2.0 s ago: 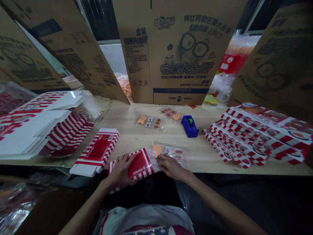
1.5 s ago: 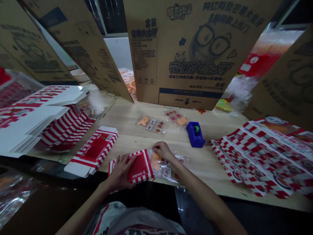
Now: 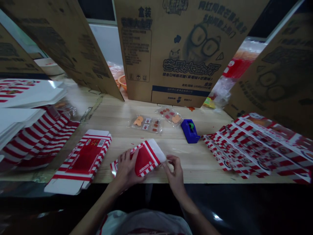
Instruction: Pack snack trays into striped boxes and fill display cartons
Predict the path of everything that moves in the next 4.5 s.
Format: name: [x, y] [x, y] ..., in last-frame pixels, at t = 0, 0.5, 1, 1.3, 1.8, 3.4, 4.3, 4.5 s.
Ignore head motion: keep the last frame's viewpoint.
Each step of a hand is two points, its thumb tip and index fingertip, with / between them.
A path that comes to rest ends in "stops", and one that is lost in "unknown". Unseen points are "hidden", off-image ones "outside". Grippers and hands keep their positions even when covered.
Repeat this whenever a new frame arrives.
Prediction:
red striped box: [139, 161] [150, 188] [153, 197] [152, 198] [151, 202] [153, 200] [157, 195] [158, 195]
left hand: [143, 174]/[138, 149] [143, 172]/[138, 154] [146, 171]/[144, 174] [144, 168]/[141, 162] [143, 173]/[146, 173] [147, 173]/[150, 170] [152, 170]/[151, 171] [153, 170]/[151, 171]
right hand: [163, 162]/[166, 158] [164, 169]/[166, 158] [164, 171]/[163, 175] [162, 169]/[160, 162] [159, 173]/[157, 171] [163, 172]/[162, 172] [195, 133]/[194, 135] [194, 131]/[194, 133]

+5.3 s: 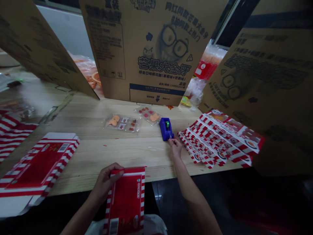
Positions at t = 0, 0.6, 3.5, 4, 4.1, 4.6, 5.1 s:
red striped box: [38, 168] [38, 168] [84, 149] [107, 155] [111, 156] [132, 162] [123, 187]
left hand: [124, 171]/[123, 173] [127, 172]/[127, 173] [82, 161]/[55, 135] unknown
right hand: [170, 139]/[169, 142] [132, 174]/[136, 175] [145, 149]/[146, 145] unknown

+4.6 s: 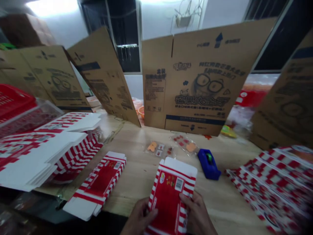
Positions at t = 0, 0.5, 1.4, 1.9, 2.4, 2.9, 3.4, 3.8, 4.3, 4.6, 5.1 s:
red striped box: [171, 198] [162, 228] outside outside outside outside outside outside outside [156, 224] [149, 228]
left hand: [158, 211]/[160, 212] [156, 195]/[153, 178] [153, 192]/[152, 187] [152, 193]/[150, 194] [153, 200]/[153, 199] [155, 197]/[154, 203] [154, 199]/[155, 199] [158, 199]/[157, 196] [161, 198]/[160, 197] [162, 182]/[161, 183] [168, 189]/[167, 189]
right hand: [179, 193]/[177, 189] [175, 214]/[170, 201] [173, 198]/[173, 193] [170, 197]/[169, 197] [170, 204]/[170, 202] [173, 201]/[174, 204] [203, 180]/[203, 174] [214, 165]/[214, 168] unknown

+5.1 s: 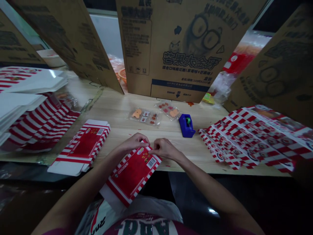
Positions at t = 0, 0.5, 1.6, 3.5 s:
red striped box: [133, 172] [133, 172] [135, 159] [133, 153]
clear wrapped snack tray: [144, 117] [144, 117] [166, 142] hidden
left hand: [150, 146]/[149, 146] [140, 140]/[140, 139] [138, 176]/[144, 148] [142, 165]/[142, 141]
right hand: [148, 153]/[156, 151] [148, 145]/[148, 149] [167, 126]/[169, 125] [151, 152]/[152, 145]

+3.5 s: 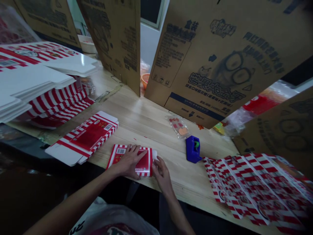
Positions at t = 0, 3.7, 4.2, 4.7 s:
red striped box: [133, 161] [140, 165] [137, 167] [143, 178]
left hand: [138, 177]/[146, 150] [143, 167]/[143, 167] [143, 168]/[142, 168] [139, 163]/[137, 168]

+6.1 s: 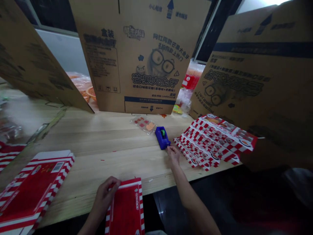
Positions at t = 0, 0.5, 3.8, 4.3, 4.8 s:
red striped box: [125, 209] [127, 219] hidden hidden hidden
red striped box: [30, 189] [30, 189] [30, 189] [29, 195] [21, 182]
right hand: [168, 146]/[168, 149] [138, 178]/[140, 177] unknown

